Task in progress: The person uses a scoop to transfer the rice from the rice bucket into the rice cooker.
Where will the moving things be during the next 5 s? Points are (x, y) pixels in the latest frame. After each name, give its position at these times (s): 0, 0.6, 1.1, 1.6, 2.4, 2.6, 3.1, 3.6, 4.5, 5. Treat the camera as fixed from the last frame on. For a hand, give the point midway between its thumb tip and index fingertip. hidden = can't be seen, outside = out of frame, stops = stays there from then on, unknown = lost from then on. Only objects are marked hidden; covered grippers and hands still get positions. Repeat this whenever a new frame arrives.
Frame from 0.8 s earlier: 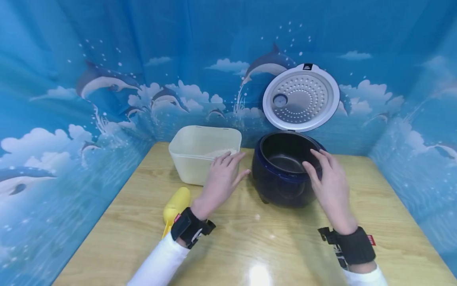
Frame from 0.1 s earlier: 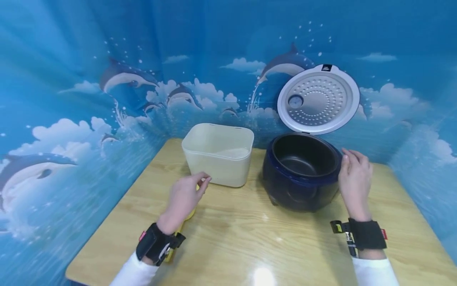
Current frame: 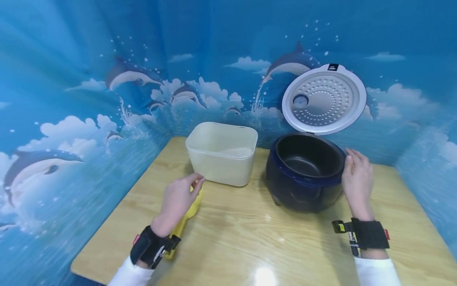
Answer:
yellow plastic scoop: (190, 210) (190, 210) (188, 204) (188, 202) (180, 200) (176, 193) (172, 165) (189, 133) (222, 135) (216, 137)
left hand: (203, 180) (180, 220) (177, 234) (173, 231) (162, 224) (159, 219) (151, 192) (167, 155) (198, 131) (193, 129)

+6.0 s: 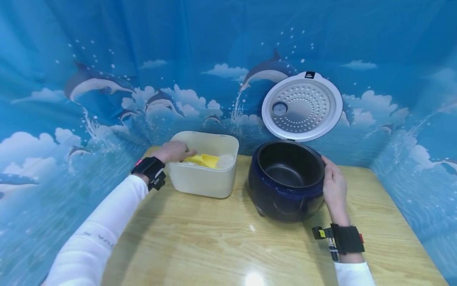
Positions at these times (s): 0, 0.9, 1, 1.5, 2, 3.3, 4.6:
yellow plastic scoop: (204, 160) (205, 161) (205, 159) (197, 154) (187, 154) (222, 148) (285, 150)
left hand: (188, 157) (189, 157) (187, 156) (174, 151) (160, 159) (192, 154) (273, 141)

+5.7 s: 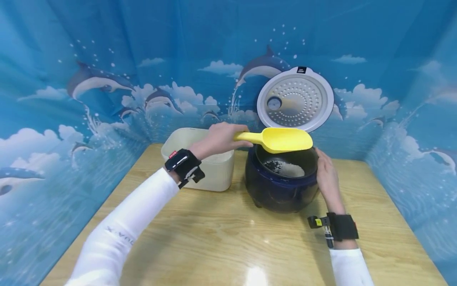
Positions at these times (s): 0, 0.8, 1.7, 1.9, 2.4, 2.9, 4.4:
yellow plastic scoop: (275, 140) (191, 133) (195, 153) (196, 155) (203, 156) (197, 153) (191, 142)
left hand: (248, 143) (169, 139) (184, 150) (186, 152) (192, 156) (185, 150) (171, 147)

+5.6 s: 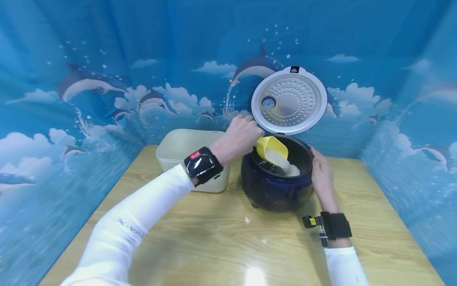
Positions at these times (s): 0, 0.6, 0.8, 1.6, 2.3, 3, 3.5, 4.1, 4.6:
yellow plastic scoop: (268, 147) (272, 145) (265, 144) (214, 133) (174, 148) (193, 157) (198, 157) (196, 155) (188, 151)
left hand: (258, 133) (255, 136) (248, 140) (191, 134) (160, 144) (185, 154) (190, 156) (183, 152) (169, 148)

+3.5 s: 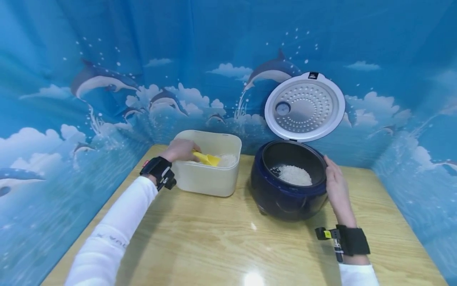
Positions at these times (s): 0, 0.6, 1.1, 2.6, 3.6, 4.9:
yellow plastic scoop: (208, 160) (205, 157) (198, 153) (198, 145) (276, 150) (272, 135)
left hand: (200, 158) (193, 154) (179, 149) (176, 147) (259, 142) (252, 129)

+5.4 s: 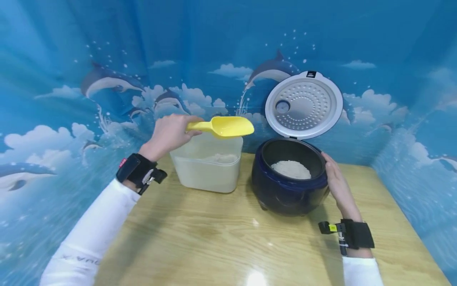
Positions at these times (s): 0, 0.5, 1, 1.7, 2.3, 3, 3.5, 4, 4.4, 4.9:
yellow plastic scoop: (222, 126) (188, 142) (192, 152) (206, 156) (211, 157) (203, 152) (193, 149) (192, 147) (191, 143) (216, 137)
left hand: (201, 127) (171, 139) (182, 148) (199, 152) (203, 155) (189, 148) (174, 148) (172, 149) (172, 148) (195, 138)

